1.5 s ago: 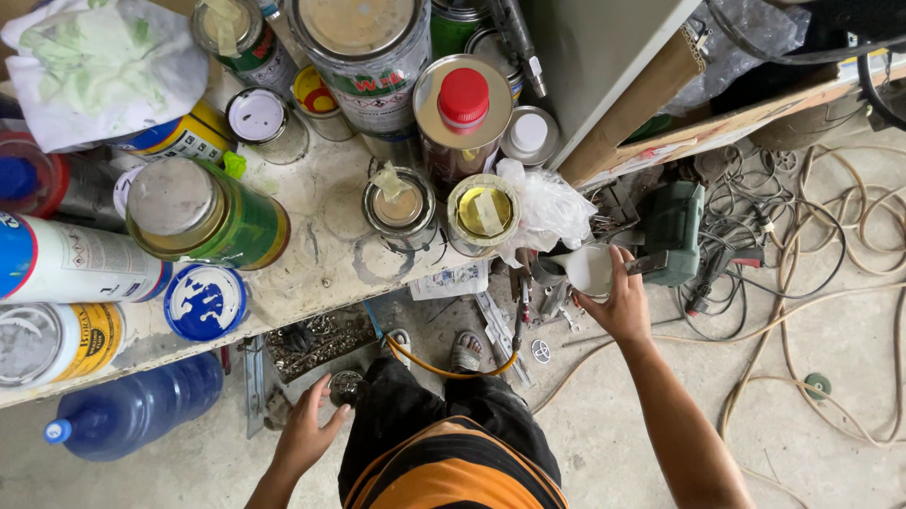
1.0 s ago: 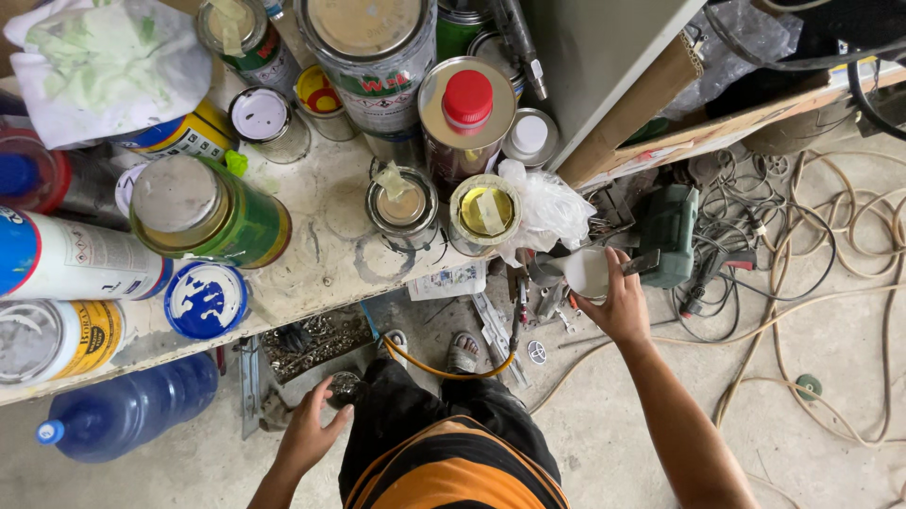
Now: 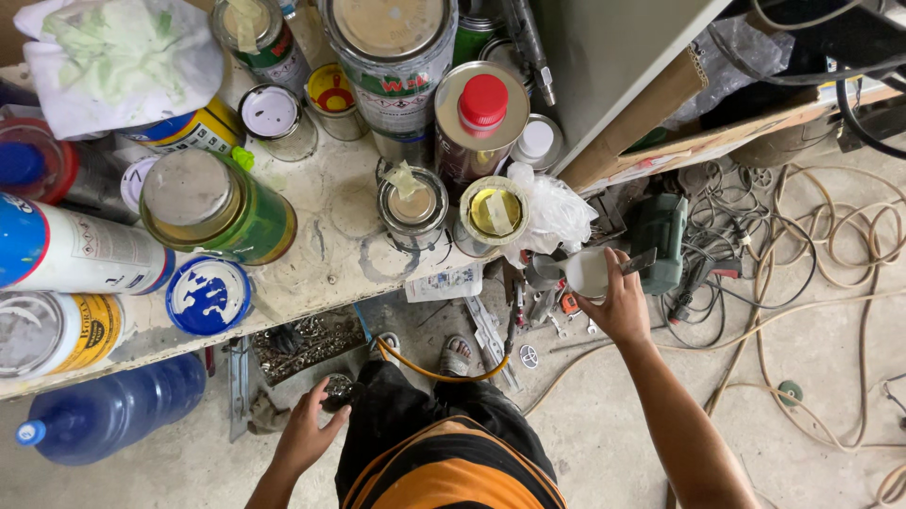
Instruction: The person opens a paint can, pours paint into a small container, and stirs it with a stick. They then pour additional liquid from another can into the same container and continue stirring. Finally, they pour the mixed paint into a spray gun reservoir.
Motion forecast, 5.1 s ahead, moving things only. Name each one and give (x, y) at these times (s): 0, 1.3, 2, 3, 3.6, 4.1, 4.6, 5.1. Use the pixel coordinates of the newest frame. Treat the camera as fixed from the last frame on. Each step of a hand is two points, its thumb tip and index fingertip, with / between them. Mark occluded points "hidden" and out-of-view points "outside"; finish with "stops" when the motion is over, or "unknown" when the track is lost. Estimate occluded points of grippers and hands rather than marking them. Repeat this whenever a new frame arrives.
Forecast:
small open metal can of white paint: (586, 271) (585, 271) (603, 272) (421, 315) (344, 243) (349, 228) stops
flat metal stirring stick: (631, 264) (628, 261) (659, 275) (511, 317) (429, 253) (421, 245) (379, 297) (451, 339)
left hand: (347, 409)/(324, 377) (344, 409)/(318, 376) (335, 414)/(309, 380) (333, 403)/(333, 393) (305, 405)/(314, 382) (323, 402)/(327, 355) (362, 349)/(329, 269) (363, 348)/(329, 268)
right hand: (575, 295)/(611, 248) (575, 295)/(609, 246) (578, 287)/(636, 250) (393, 353)/(471, 282) (317, 268)/(381, 213) (437, 265)/(439, 241) (445, 387)/(379, 329) (492, 401)/(483, 357)

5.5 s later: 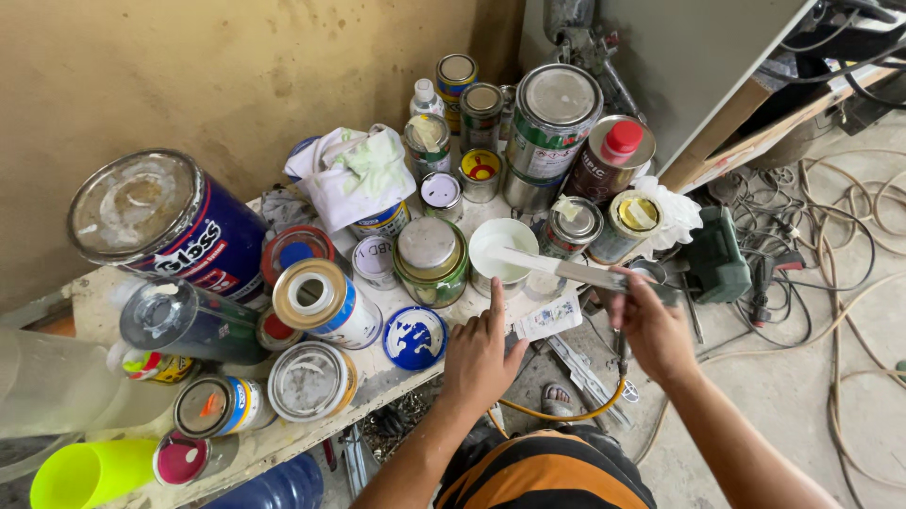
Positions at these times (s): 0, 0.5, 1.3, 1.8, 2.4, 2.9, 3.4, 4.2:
flat metal stirring stick: (583, 274) (637, 299) (668, 254) (647, 247) (640, 253) (639, 255) (642, 251) (647, 245)
left hand: (524, 343)/(490, 279) (525, 342)/(489, 283) (498, 440)/(485, 426) (481, 497)/(456, 482) (497, 480)/(476, 472) (497, 459)/(491, 478) (503, 486)/(493, 494) (494, 483)/(486, 487)
right hand: (640, 276)/(613, 269) (712, 318)/(682, 306) (685, 256)/(677, 250) (647, 252)/(651, 252) (646, 251)/(646, 249) (649, 259)/(645, 254) unknown

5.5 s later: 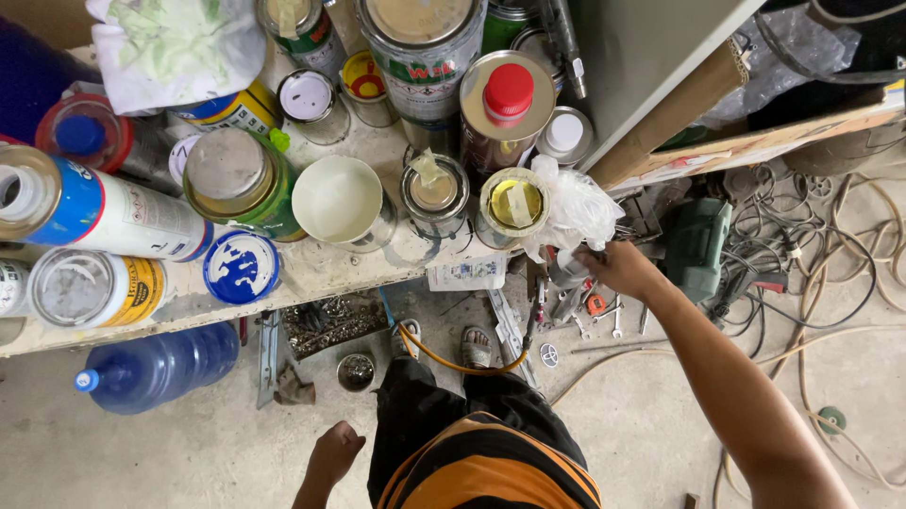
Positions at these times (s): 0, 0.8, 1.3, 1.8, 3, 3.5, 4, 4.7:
flat metal stirring stick: (586, 254) (592, 248) (600, 250) (590, 253) (601, 254) (607, 258) (626, 251) (629, 253)
left hand: (361, 435)/(355, 439) (371, 431)/(364, 429) (372, 430)/(364, 425) (371, 429)/(363, 426) (383, 424)/(372, 415) (382, 423)/(372, 417) (388, 416)/(379, 410) (389, 413)/(381, 405)
right hand: (589, 254)/(604, 261) (589, 254)/(603, 262) (593, 252)/(602, 252) (595, 258)/(599, 258) (592, 257)/(600, 259) (607, 254)/(606, 255) (650, 242)/(640, 240) (648, 242)/(637, 240)

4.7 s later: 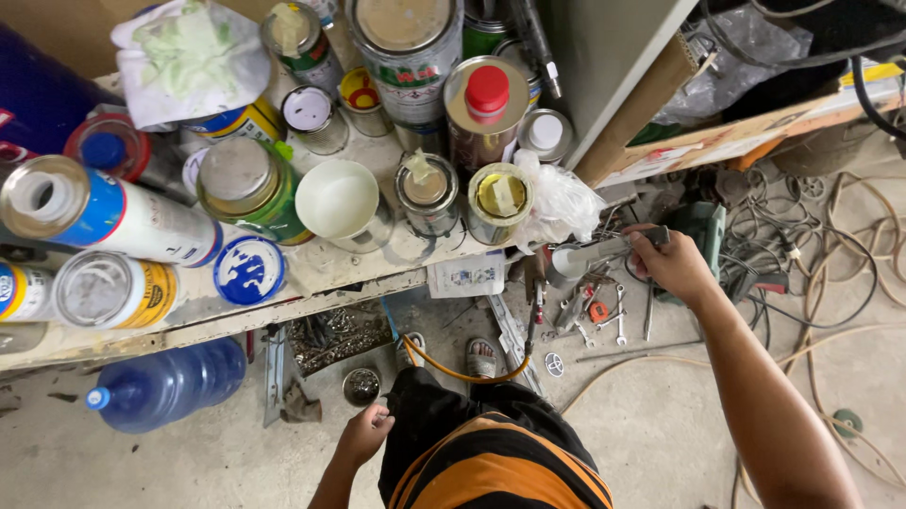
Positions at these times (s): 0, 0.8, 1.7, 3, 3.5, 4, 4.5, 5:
flat metal stirring stick: (614, 246) (597, 260) (616, 258) (618, 266) (625, 272) (599, 273) (595, 264) (591, 255)
tall blue and white thinner can: (110, 215) (85, 209) (497, 341) (531, 325) (527, 330) (540, 306) hidden hidden
left hand: (392, 418)/(385, 411) (106, 185)/outside (525, 357)/(507, 303) (580, 310)/(552, 293) (572, 315)/(541, 287) (570, 314)/(550, 268) (565, 327)/(545, 280) (546, 334)/(527, 286)
right hand: (630, 234)/(621, 234) (605, 255)/(605, 256) (617, 252)/(613, 248) (618, 267)/(613, 262) (621, 274)/(616, 266) (604, 276)/(596, 269) (574, 266)/(574, 271) (582, 265)/(581, 270)

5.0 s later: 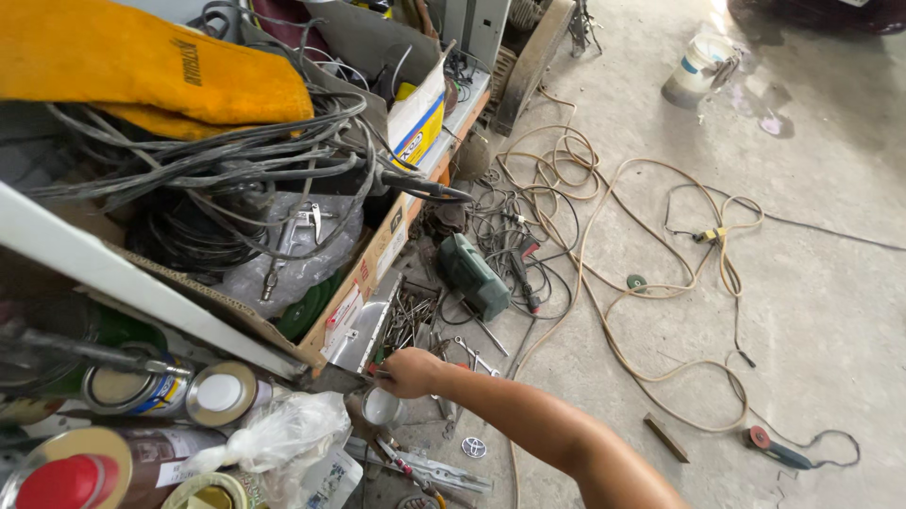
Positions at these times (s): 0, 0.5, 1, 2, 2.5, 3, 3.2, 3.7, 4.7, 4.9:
flat metal stirring stick: (378, 376) (374, 400) (379, 388) (389, 365) (381, 375) (381, 358) (383, 375) (378, 354) (379, 368) (381, 369)
left hand: (402, 486)/(354, 461) (399, 487)/(348, 461) outside outside outside outside outside outside outside outside
right hand: (378, 393)/(386, 392) (373, 405)/(382, 401) (398, 387)/(403, 377) (385, 369)/(392, 363) (380, 374)/(391, 364) (378, 370)/(395, 360) (376, 374)/(396, 363) (376, 370)/(384, 360) (376, 376)/(396, 362) (376, 375)/(396, 362)

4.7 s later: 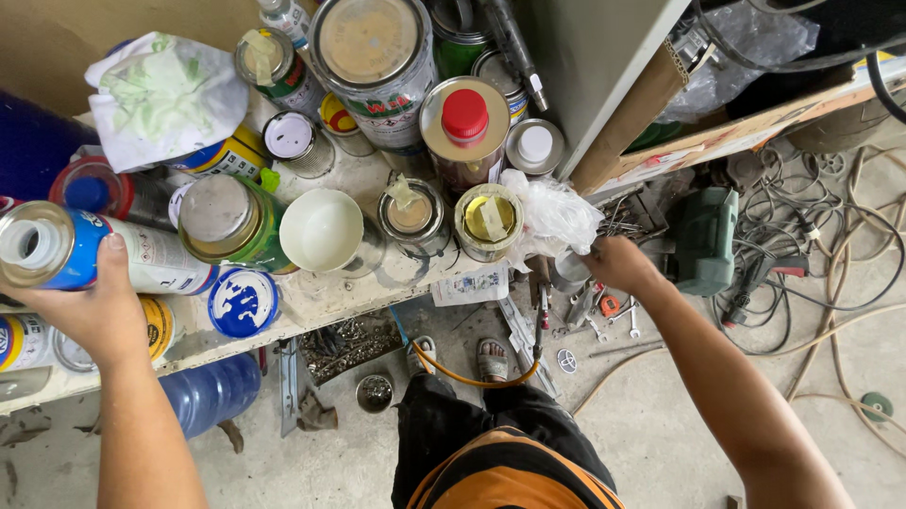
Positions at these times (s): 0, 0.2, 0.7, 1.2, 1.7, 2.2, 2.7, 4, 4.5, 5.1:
flat metal stirring stick: (586, 254) (586, 256) (585, 257) (596, 247) (579, 260) (595, 244) (622, 254) (643, 268) (633, 274) (608, 335)
tall blue and white thinner can: (102, 253) (100, 253) (101, 251) (103, 255) (101, 250) (98, 251) (98, 248) (94, 250) (93, 252) (71, 260)
left hand: (117, 264)/(5, 259) (117, 263)/(5, 258) (117, 262)/(6, 256) (121, 261)/(4, 260) (119, 259)/outside (117, 259)/(0, 255) (120, 259)/(4, 252) (123, 259)/(5, 252) (120, 245)/outside (59, 331)/outside
right hand: (580, 258)/(601, 263) (581, 257)/(601, 263) (581, 257)/(593, 259) (586, 254)/(598, 258) (579, 256)/(597, 263) (584, 251)/(593, 255) (643, 246)/(634, 245) (683, 260)/(667, 256) (651, 283)/(645, 278) (647, 373)/(632, 360)

